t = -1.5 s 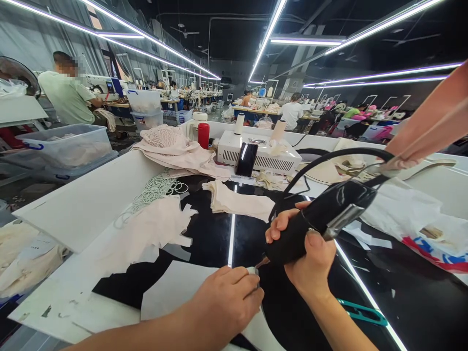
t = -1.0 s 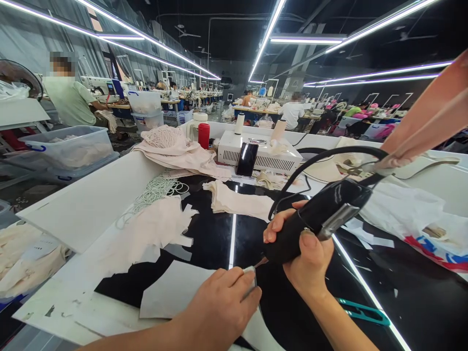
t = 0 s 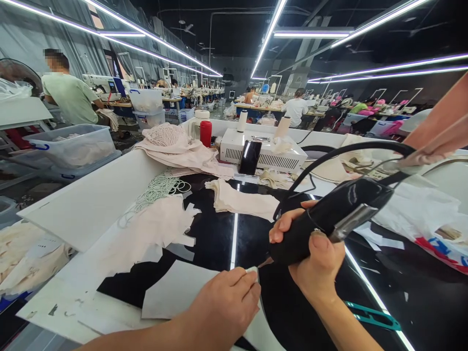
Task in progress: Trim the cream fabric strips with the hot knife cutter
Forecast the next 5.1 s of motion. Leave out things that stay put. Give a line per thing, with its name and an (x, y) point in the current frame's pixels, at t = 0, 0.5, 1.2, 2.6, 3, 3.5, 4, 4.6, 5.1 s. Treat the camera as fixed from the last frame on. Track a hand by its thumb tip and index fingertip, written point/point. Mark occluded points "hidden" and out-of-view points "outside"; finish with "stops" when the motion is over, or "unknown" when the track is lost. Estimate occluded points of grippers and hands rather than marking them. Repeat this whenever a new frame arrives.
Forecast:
black hot knife cutter: (328, 220) (327, 220) (322, 220) (321, 221) (318, 221) (425, 279) (415, 290) (407, 284) (411, 287)
cream fabric piece with a pointed strap: (192, 290) (192, 289) (192, 289) (192, 288) (193, 288) (205, 283) (208, 278) stops
left hand: (259, 297)/(257, 287) (258, 297)/(257, 285) (256, 293)/(257, 282) (257, 295)/(257, 285) (255, 292)/(256, 285) (240, 274)/(244, 257) (257, 314)/(260, 331) (267, 309)/(264, 330) (274, 316)/(270, 329)
right hand: (313, 229)/(304, 207) (312, 232)/(303, 209) (298, 223)/(299, 208) (302, 229)/(298, 209) (293, 227)/(294, 209) (382, 294)/(366, 240) (374, 303)/(358, 251) (370, 296)/(355, 254) (365, 296)/(355, 253)

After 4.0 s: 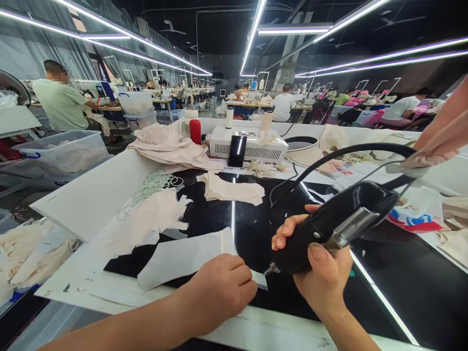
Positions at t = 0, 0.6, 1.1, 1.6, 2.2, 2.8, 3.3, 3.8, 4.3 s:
left hand: (243, 279)/(245, 291) (252, 275)/(249, 291) (257, 278)/(254, 289) (249, 270)/(247, 287) (250, 270)/(247, 280) (248, 266)/(243, 279) (254, 273)/(248, 281) (256, 275)/(249, 282) (257, 276)/(250, 282)

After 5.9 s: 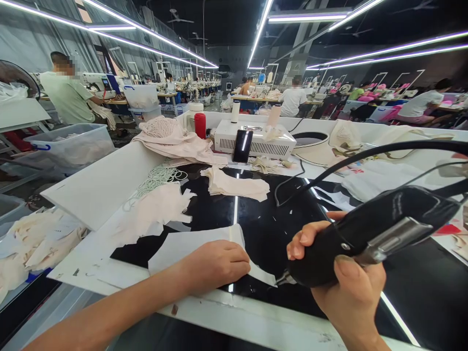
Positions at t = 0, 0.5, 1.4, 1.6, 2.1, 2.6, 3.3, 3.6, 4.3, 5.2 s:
black hot knife cutter: (369, 237) (365, 235) (328, 220) (350, 223) (358, 226) (347, 224) (362, 234) (359, 238) (337, 221) (343, 213)
cream fabric piece with a pointed strap: (205, 248) (206, 248) (205, 248) (205, 248) (204, 247) (205, 247) (206, 247) (204, 246) (229, 248) (230, 276)
left hand: (245, 267)/(242, 277) (248, 272)/(250, 277) (248, 270)/(251, 277) (249, 272)/(250, 277) (250, 273)/(250, 277) (248, 272)/(250, 277) (247, 271)/(250, 277) (248, 270)/(250, 277) (223, 247)/(235, 253) (255, 263)/(261, 247)
right hand: (335, 249)/(329, 219) (332, 243)/(330, 216) (295, 224)/(303, 206) (307, 229)/(315, 207) (316, 231)/(324, 208) (310, 231)/(318, 209) (317, 242)/(322, 215) (318, 243)/(322, 218) (305, 222)/(315, 219) (315, 209)/(318, 209)

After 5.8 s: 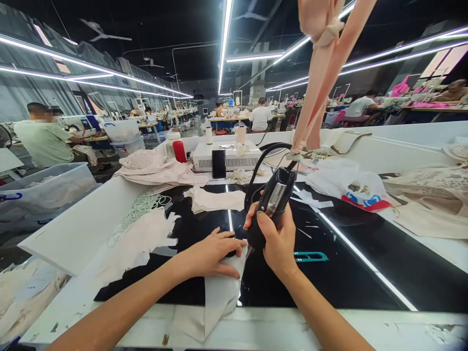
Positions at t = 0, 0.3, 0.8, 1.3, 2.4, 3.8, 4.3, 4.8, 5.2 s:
black hot knife cutter: (272, 207) (263, 209) (255, 211) (272, 206) (268, 211) hidden hidden (280, 214) (283, 217)
cream fabric piece with a pointed strap: (219, 294) (219, 295) (219, 296) (218, 295) (217, 296) hidden hidden (218, 284) (221, 289)
right hand: (253, 210)/(259, 207) (245, 214)/(251, 212) (236, 218)/(241, 213) (253, 209)/(258, 208) (249, 215)/(254, 215) unknown

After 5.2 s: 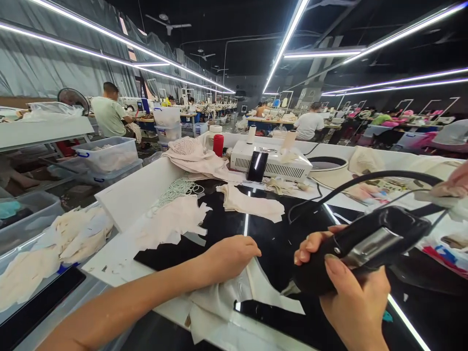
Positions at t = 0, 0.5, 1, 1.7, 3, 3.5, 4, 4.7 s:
black hot knife cutter: (360, 250) (374, 261) (375, 260) (361, 241) (316, 217) (323, 222) (328, 227) (321, 231)
cream fabric piece with a pointed strap: (240, 292) (236, 299) (236, 298) (236, 295) (233, 294) (235, 296) (235, 297) (235, 301)
left hand: (247, 254)/(260, 258) (242, 260)/(253, 266) (241, 263)/(254, 263) (240, 264)/(252, 267) (235, 264)/(251, 270) (235, 264)/(251, 270) (244, 276)/(256, 281) (247, 280)/(259, 285)
right hand: (320, 246)/(329, 235) (328, 260)/(336, 244) (333, 260)/(338, 245) (320, 236)/(328, 227) (288, 216)/(299, 209) (292, 218)/(303, 212) (297, 223)/(306, 216) (292, 226)/(303, 219)

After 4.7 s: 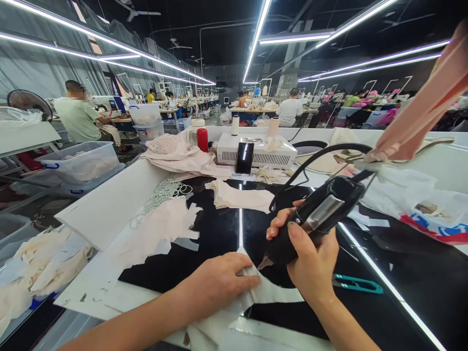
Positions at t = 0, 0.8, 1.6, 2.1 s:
black hot knife cutter: (314, 220) (364, 237) (393, 257) (358, 241)
cream fabric piece with a pointed strap: (235, 302) (241, 292) (232, 279) (231, 276)
left hand: (246, 278)/(258, 281) (247, 280)/(263, 284) (261, 295)/(274, 295) (261, 296)/(276, 295)
right hand: (285, 219)/(295, 210) (325, 235)/(333, 222) (340, 253)/(346, 236) (313, 238)/(324, 226)

